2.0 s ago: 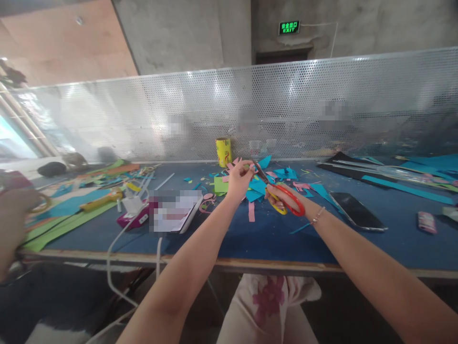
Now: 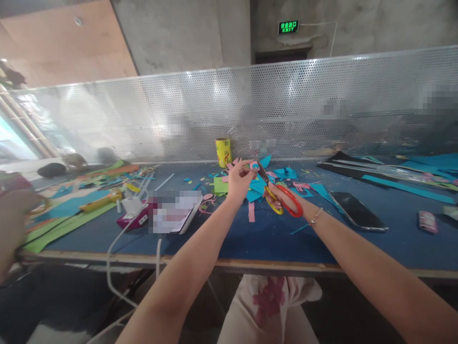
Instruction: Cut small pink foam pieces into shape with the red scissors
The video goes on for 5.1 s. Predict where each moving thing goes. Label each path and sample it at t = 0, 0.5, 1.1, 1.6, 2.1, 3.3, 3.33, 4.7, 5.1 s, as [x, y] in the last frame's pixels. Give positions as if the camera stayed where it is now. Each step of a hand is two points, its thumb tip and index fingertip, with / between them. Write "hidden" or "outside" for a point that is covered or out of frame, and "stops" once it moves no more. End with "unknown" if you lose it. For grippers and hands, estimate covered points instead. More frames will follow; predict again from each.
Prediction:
red and yellow handled scissors: [274, 188] [274, 188] [274, 187] [281, 181] [285, 176] stops
small pink foam piece with blue center: [255, 166] [254, 167] [253, 166] [262, 173] [267, 176] stops
left hand: [257, 169]/[254, 163] [258, 170]/[255, 164] [256, 168]/[252, 163] [264, 174]/[260, 175] [270, 179]/[263, 180] stops
right hand: [268, 183]/[265, 197] [268, 184]/[265, 197] [268, 182]/[265, 195] [265, 183]/[270, 184] [269, 181]/[273, 179] stops

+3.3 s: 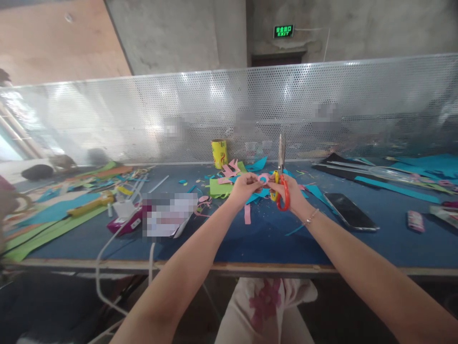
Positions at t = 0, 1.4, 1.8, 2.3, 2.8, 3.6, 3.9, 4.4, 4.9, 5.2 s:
red and yellow handled scissors: [281, 178] [282, 177] [282, 176] [284, 176] [282, 177] [280, 178] [282, 176] [271, 190] stops
small pink foam piece with blue center: [263, 179] [264, 178] [263, 178] [262, 178] [264, 181] [263, 183] [264, 182] [248, 167] stops
left hand: [267, 181]/[259, 182] [267, 182]/[261, 183] [266, 181]/[259, 182] [265, 181]/[258, 181] [266, 187]/[263, 186] [270, 186]/[264, 184] [269, 187]/[264, 185] [252, 169]/[247, 172] stops
right hand: [265, 184]/[270, 180] [267, 184]/[270, 180] [267, 183]/[271, 179] [268, 180]/[273, 179] [267, 180]/[271, 179] [266, 182]/[272, 180] [267, 181]/[272, 179] [258, 190]/[269, 195] stops

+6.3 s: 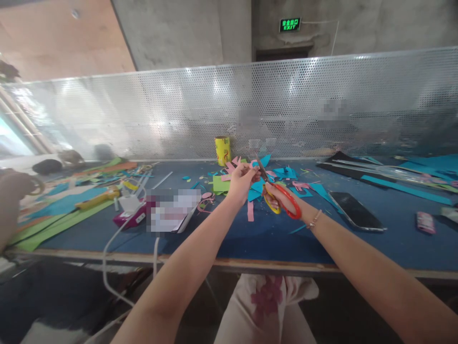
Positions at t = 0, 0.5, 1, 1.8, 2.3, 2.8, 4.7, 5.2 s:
red and yellow handled scissors: [273, 187] [273, 188] [272, 188] [273, 188] [272, 187] [272, 188] [286, 176] [287, 176]
small pink foam piece with blue center: [255, 164] [254, 165] [253, 164] [253, 165] [252, 164] [251, 163] [269, 175] [268, 174]
left hand: [259, 167]/[253, 170] [259, 166]/[251, 171] [258, 166]/[252, 170] [258, 168]/[248, 165] [255, 168]/[253, 163] [253, 169]/[254, 161] [266, 179]/[263, 178] [265, 179]/[262, 176]
right hand: [265, 184]/[266, 197] [264, 183]/[266, 197] [263, 184]/[265, 195] [266, 183]/[264, 197] [265, 183]/[265, 199] [264, 185]/[265, 198] [269, 180]/[274, 179] [271, 179]/[276, 179]

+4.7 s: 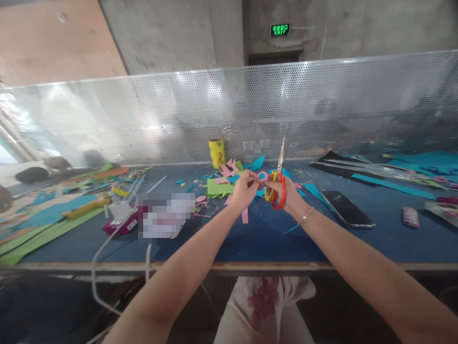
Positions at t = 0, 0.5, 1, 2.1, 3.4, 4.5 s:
red and yellow handled scissors: [278, 177] [279, 177] [278, 175] [281, 175] [268, 188] hidden
small pink foam piece with blue center: [262, 177] [261, 176] [258, 175] [263, 181] [248, 167] [247, 166]
left hand: [259, 180]/[256, 180] [258, 180]/[256, 178] [257, 178]/[252, 177] [264, 182]/[260, 185] [251, 169]/[250, 177] [251, 169]/[250, 177]
right hand: [262, 182]/[267, 180] [264, 180]/[269, 180] [262, 181]/[269, 180] [266, 179]/[271, 181] [255, 187]/[265, 196] unknown

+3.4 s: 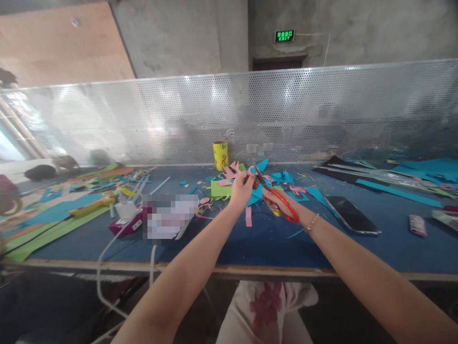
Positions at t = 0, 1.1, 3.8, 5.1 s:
red and yellow handled scissors: [273, 192] hidden [272, 192] [285, 179]
small pink foam piece with blue center: [253, 170] [252, 170] [252, 170] [268, 178]
left hand: [256, 172]/[255, 181] [255, 172]/[254, 180] [252, 172]/[252, 178] [267, 182]/[264, 190]

